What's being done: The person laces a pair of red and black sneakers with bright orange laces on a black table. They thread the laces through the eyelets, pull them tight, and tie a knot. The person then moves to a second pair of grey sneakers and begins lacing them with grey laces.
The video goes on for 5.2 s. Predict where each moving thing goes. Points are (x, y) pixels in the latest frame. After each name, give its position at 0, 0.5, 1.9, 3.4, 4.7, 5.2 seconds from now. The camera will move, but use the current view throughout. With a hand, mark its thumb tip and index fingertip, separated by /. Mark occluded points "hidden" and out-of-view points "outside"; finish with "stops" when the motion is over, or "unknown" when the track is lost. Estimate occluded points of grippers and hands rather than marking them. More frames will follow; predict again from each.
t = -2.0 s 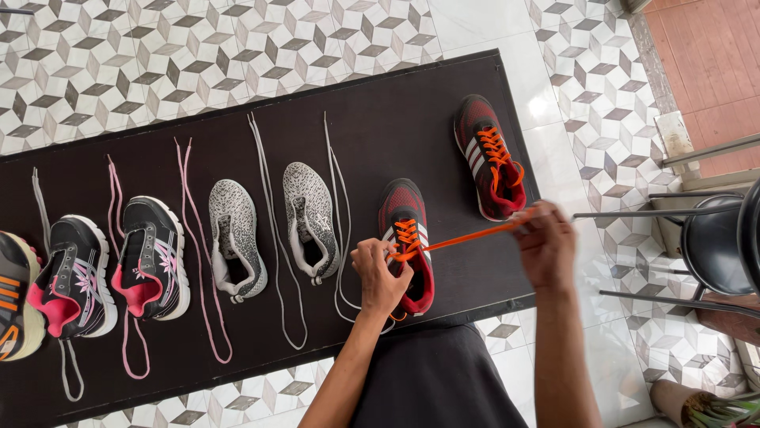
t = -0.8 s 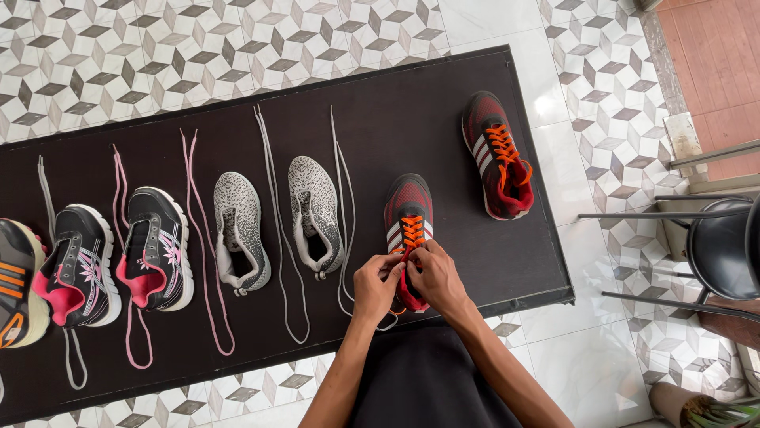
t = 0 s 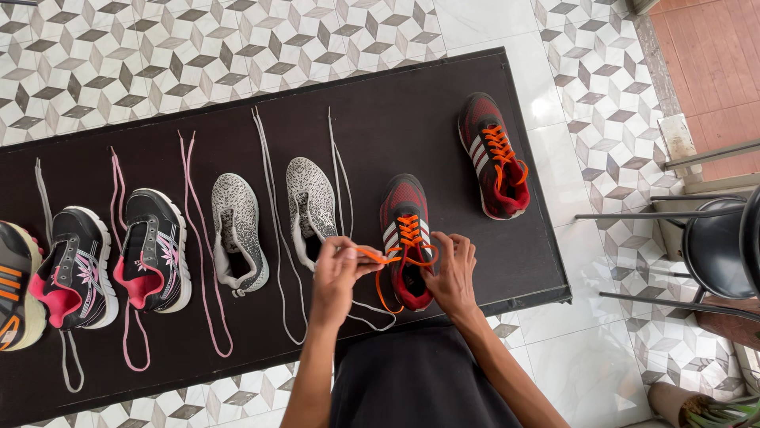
left hand: (352, 249)/(358, 249) (383, 263)/(380, 250) (411, 266)/(413, 255) (408, 266)/(398, 239) (407, 278)/(408, 273) (411, 289)/(406, 274)
right hand: (422, 268)/(434, 231) (424, 260)/(432, 248) (429, 260)/(427, 253) (555, 216)/(549, 214) (464, 276)/(459, 265) (432, 299)/(415, 286)

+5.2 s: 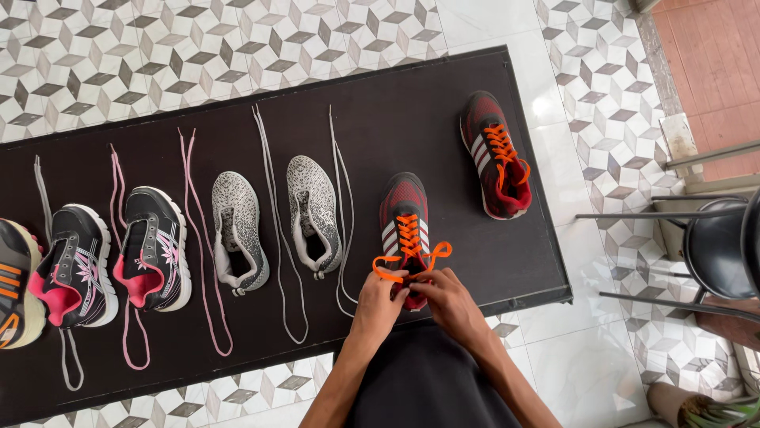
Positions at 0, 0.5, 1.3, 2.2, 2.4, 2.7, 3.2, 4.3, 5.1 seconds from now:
red and black sneaker: (406, 238) (406, 238) (406, 238) (406, 238) (406, 238) (406, 238) (406, 238) (412, 170) (421, 156)
orange shoelace: (408, 241) (409, 244) (411, 240) (409, 242) (407, 240) (406, 240) (407, 239) (415, 171) (426, 158)
left hand: (408, 285)/(403, 270) (385, 275)/(394, 269) (414, 286)/(403, 274) (408, 282)/(397, 278) (401, 286)/(396, 281) (405, 282)/(396, 286) (414, 297)/(380, 257) (431, 230)/(399, 188) (442, 221)/(408, 182)
right hand: (430, 296)/(412, 283) (443, 284)/(450, 262) (419, 289)/(417, 272) (415, 290)/(418, 285) (422, 290)/(420, 282) (432, 290)/(423, 278) (431, 314)/(438, 257) (416, 238)/(438, 188) (428, 235)/(449, 204)

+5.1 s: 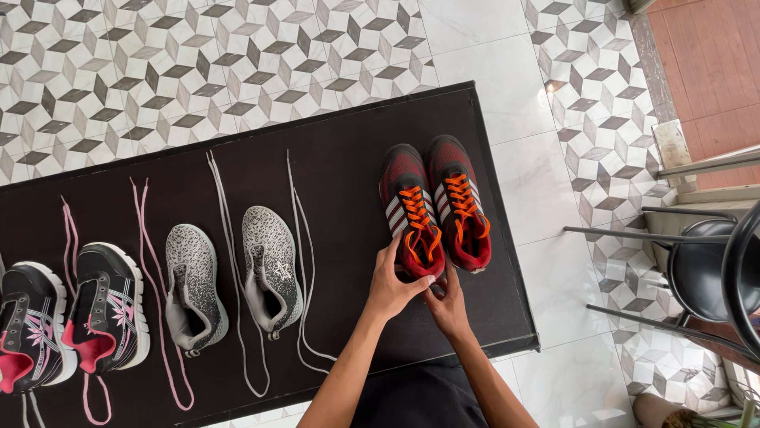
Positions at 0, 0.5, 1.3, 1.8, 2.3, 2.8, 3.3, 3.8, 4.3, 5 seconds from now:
red and black sneaker: (411, 212) (412, 213) (415, 205) (437, 248) (443, 307) (444, 310) (473, 300) stops
red and black sneaker: (458, 203) (458, 203) (465, 202) (487, 247) (492, 303) (490, 296) (520, 292) stops
orange shoelace: (416, 212) (417, 213) (419, 199) (440, 244) (446, 306) (448, 310) (480, 300) stops
grey speckled sneaker: (272, 269) (272, 269) (272, 269) (272, 269) (272, 269) (272, 269) (272, 269) (272, 269) (294, 272) (326, 317)
grey shoelace: (305, 267) (305, 267) (305, 267) (305, 267) (305, 267) (305, 267) (305, 267) (305, 267) (305, 267) (361, 274)
left hand: (434, 279)/(399, 232) (439, 280)/(399, 232) (446, 264)/(432, 242) (458, 309)/(442, 295) (471, 367)/(453, 351) (473, 370)/(455, 354) (439, 388)/(414, 355) (326, 337)/(305, 316) (330, 323)/(316, 301) (346, 390)/(342, 358)
right hand: (420, 286)/(442, 251) (426, 288)/(447, 265) (458, 258)/(479, 231) (471, 299)/(484, 283) (489, 366)/(493, 350) (490, 365)/(494, 341) (502, 379)/(510, 355) (357, 341)/(342, 315) (343, 319)/(321, 297) (358, 252)/(364, 246)

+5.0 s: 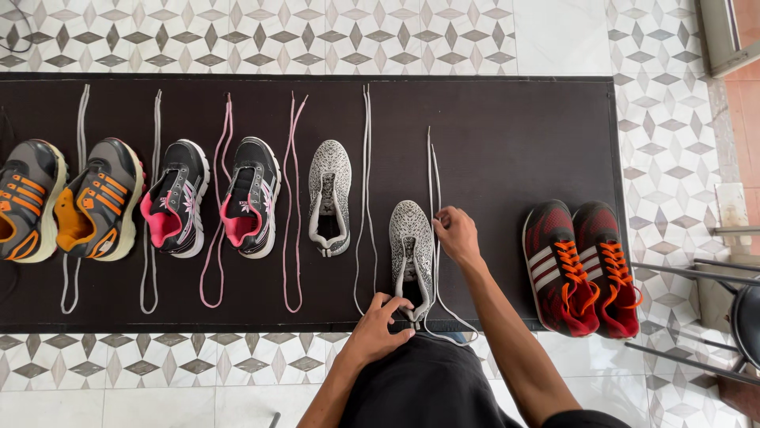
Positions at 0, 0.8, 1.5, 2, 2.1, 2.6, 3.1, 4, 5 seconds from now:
grey shoelace: (437, 238) (429, 286) (431, 279) (427, 275) (426, 274) (429, 275) (431, 224) (433, 263) (423, 264)
left hand: (412, 335)/(410, 307) (419, 262)/(429, 262) (407, 271)/(408, 264) (404, 253)/(403, 244) (404, 253)/(403, 242) (403, 250)/(400, 240) (403, 246)/(398, 245) (401, 264)/(378, 231) (396, 262)/(399, 246)
right hand: (434, 221)/(439, 217) (431, 337)/(438, 337) (439, 258)/(434, 253) (418, 246)/(420, 243) (417, 247)/(419, 243) (415, 243)/(411, 243) (411, 274)/(418, 231) (428, 245)/(416, 241) (414, 256)/(415, 252)

